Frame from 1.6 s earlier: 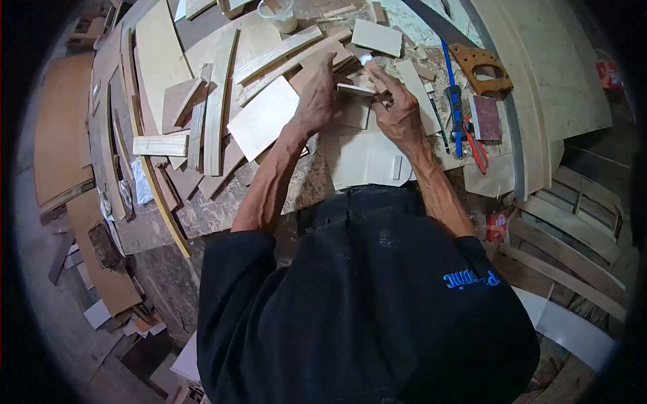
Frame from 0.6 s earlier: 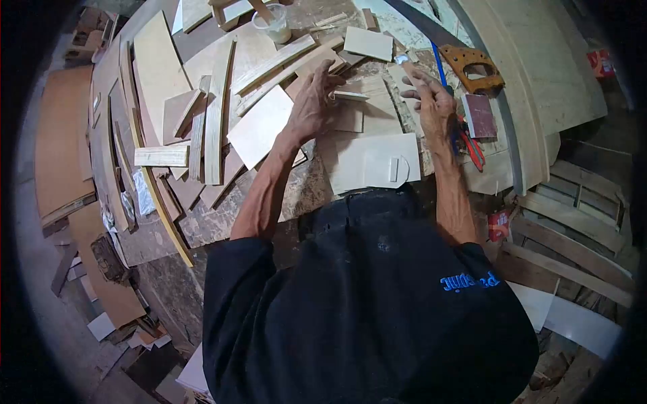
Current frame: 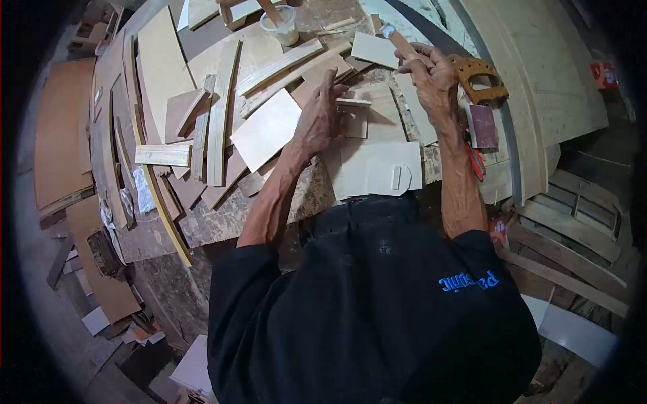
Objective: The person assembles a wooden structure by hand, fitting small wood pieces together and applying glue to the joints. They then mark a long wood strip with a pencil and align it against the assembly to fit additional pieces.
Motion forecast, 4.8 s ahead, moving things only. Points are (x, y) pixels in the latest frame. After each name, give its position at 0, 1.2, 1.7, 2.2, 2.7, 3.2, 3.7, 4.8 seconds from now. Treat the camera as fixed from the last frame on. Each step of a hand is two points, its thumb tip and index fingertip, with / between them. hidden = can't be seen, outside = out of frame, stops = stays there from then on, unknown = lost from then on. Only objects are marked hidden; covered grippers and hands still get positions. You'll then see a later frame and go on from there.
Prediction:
wooden glue applicator stick: (400, 43) (280, 13) (285, 11) (388, 6) (454, 130) (450, 147) (435, 116) (430, 155)
arched plywood piece with cleat: (389, 177) (389, 177) (389, 177) (389, 177) (396, 173) (399, 164) (392, 152) (391, 124)
left hand: (343, 113)/(333, 69) (293, 28)/(239, 19) (291, 29)/(239, 23) (266, 53)/(222, 43) (389, 191)/(394, 151) (399, 192)/(390, 139) (399, 163)/(397, 147) (395, 144)/(408, 126)
right hand: (409, 53)/(407, 49) (279, 18)/(278, 15) outside (410, 13)/(406, 10) (452, 144)/(446, 137) (445, 155)/(436, 154) (430, 128)/(428, 127) (444, 175)/(439, 146)

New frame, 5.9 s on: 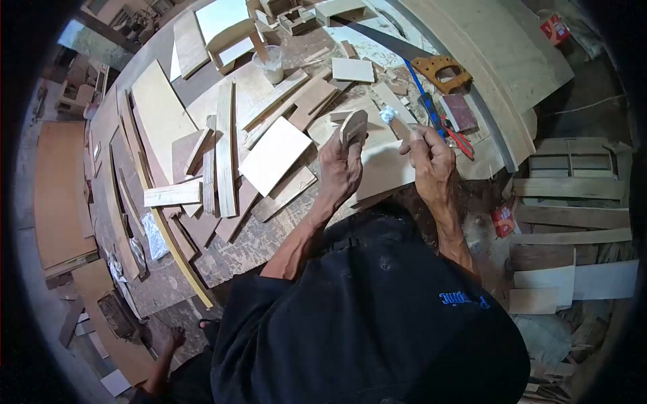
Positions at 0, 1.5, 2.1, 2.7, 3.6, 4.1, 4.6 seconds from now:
wooden glue applicator stick: (398, 127) (385, 124) (390, 105) (401, 116) (310, 52) (268, 57) (271, 60)
arched plywood piece with cleat: (353, 129) (337, 137) (367, 154) (363, 154) (344, 153) (339, 150) (355, 141)
left hand: (356, 142)/(357, 122) (341, 142)/(343, 133) (360, 163)/(353, 140) (357, 160)/(339, 137) (338, 161)/(318, 142) (333, 160)/(316, 142) (347, 149)/(329, 132)
right hand: (415, 133)/(404, 131) (399, 132)/(395, 121) (401, 110)/(395, 108) (403, 124)/(401, 125) (322, 55)/(324, 49) (271, 49)/(262, 41) (378, 128)/(373, 129)

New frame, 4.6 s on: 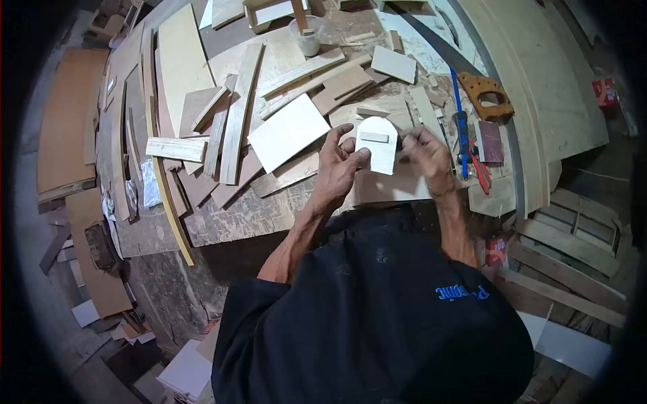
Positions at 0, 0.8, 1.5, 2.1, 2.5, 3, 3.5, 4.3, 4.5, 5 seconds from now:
small plywood panel assembly: (371, 112) (371, 112) (371, 116) (369, 116) (371, 116) (374, 120) (379, 132) (371, 120) (376, 124) (378, 124)
arched plywood piece with cleat: (376, 144) (410, 143) (406, 142) (402, 142) (406, 143) (408, 139) (411, 141) (390, 133) (393, 129) (394, 129)
left hand: (366, 152)/(352, 126) (354, 130)/(341, 98) (355, 133)/(354, 91) (359, 143)/(353, 85) (360, 149)/(355, 89) (366, 146)/(357, 89) (362, 134)/(345, 93) (343, 135)/(348, 94) (347, 140)/(358, 102) (354, 146)/(363, 116)
right hand: (405, 141)/(399, 138) (430, 142)/(410, 137) (404, 155)/(413, 138) (408, 148)/(412, 136) (415, 145)/(411, 135) (418, 142)/(414, 131) (424, 149)/(418, 133) (382, 152)/(407, 113) (382, 152)/(405, 112) (390, 154)/(401, 111)

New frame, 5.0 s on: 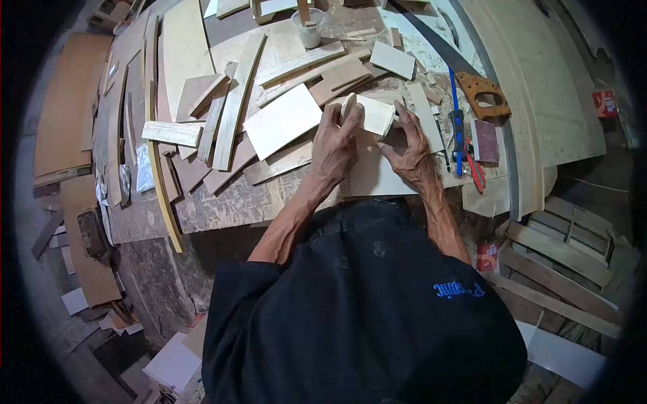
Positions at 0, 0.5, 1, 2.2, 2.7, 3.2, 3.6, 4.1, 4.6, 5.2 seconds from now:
left hand: (349, 136)/(359, 106) (356, 140)/(338, 90) (367, 138)/(357, 95) (381, 142)/(379, 101) (383, 143)/(379, 95) (386, 144)/(378, 91) (384, 142)/(381, 103) (383, 142)/(379, 99) (374, 153)/(344, 77) (355, 159)/(333, 97)
right hand: (384, 145)/(397, 102) (389, 143)/(402, 101) (393, 146)/(402, 102) (396, 145)/(399, 103) (399, 145)/(401, 101) (400, 144)/(400, 99) (401, 145)/(400, 99) (400, 146)/(403, 97) (400, 148)/(409, 96) (420, 138)/(424, 118)

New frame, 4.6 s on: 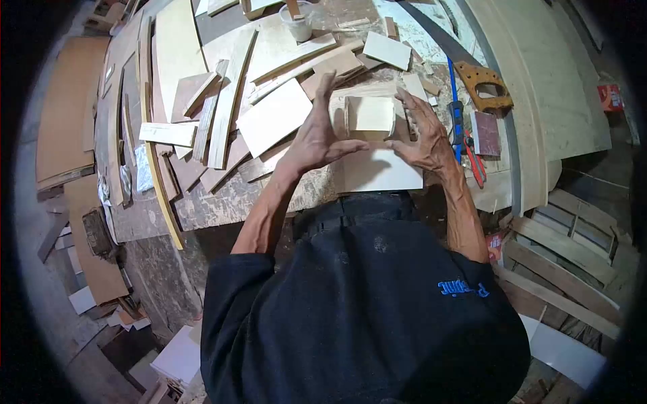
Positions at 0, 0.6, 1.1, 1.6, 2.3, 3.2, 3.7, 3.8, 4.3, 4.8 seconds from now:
left hand: (365, 148)/(331, 72) (347, 156)/(321, 93) (347, 157)/(324, 96) (361, 151)/(319, 96) (386, 139)/(322, 101) (351, 147)/(320, 100) (371, 154)/(322, 103) (362, 151)/(321, 98) (347, 147)/(336, 86) (351, 146)/(339, 84)
right hand: (394, 142)/(402, 88) (415, 131)/(420, 111) (422, 139)/(431, 146) (432, 129)/(426, 129) (425, 97)/(416, 101) (413, 124)/(406, 83) (401, 142)/(402, 85) (398, 143)/(403, 84) (392, 143)/(396, 82) (391, 144)/(396, 82)

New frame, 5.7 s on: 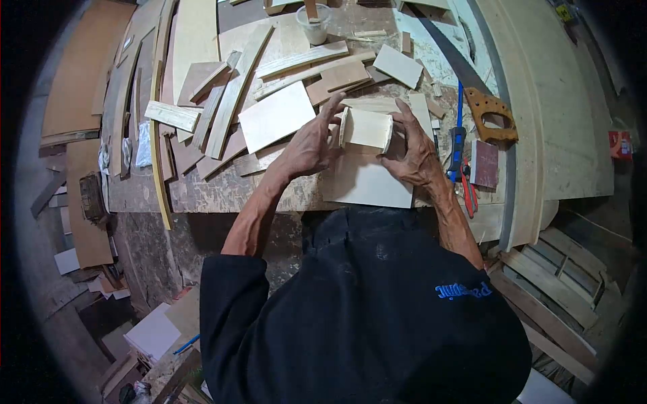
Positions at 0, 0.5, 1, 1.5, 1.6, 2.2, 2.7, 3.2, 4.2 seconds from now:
small plywood panel assembly: (367, 129) (367, 129) (366, 129) (357, 128) (356, 129) (357, 129) (357, 121) (380, 44) (353, 0)
left hand: (340, 152)/(339, 93) (340, 153)/(339, 93) (342, 153)/(338, 93) (326, 155)/(300, 100) (317, 156)/(288, 106) (308, 167)/(277, 126) (309, 166)/(279, 127) (310, 169)/(285, 146) (308, 168)/(287, 151)
right hand: (383, 159)/(400, 101) (381, 159)/(400, 100) (383, 156)/(402, 93) (360, 152)/(354, 82) (358, 150)/(354, 81) (364, 148)/(351, 83) (364, 140)/(350, 71) (384, 62)/(378, 3) (358, 9)/outside

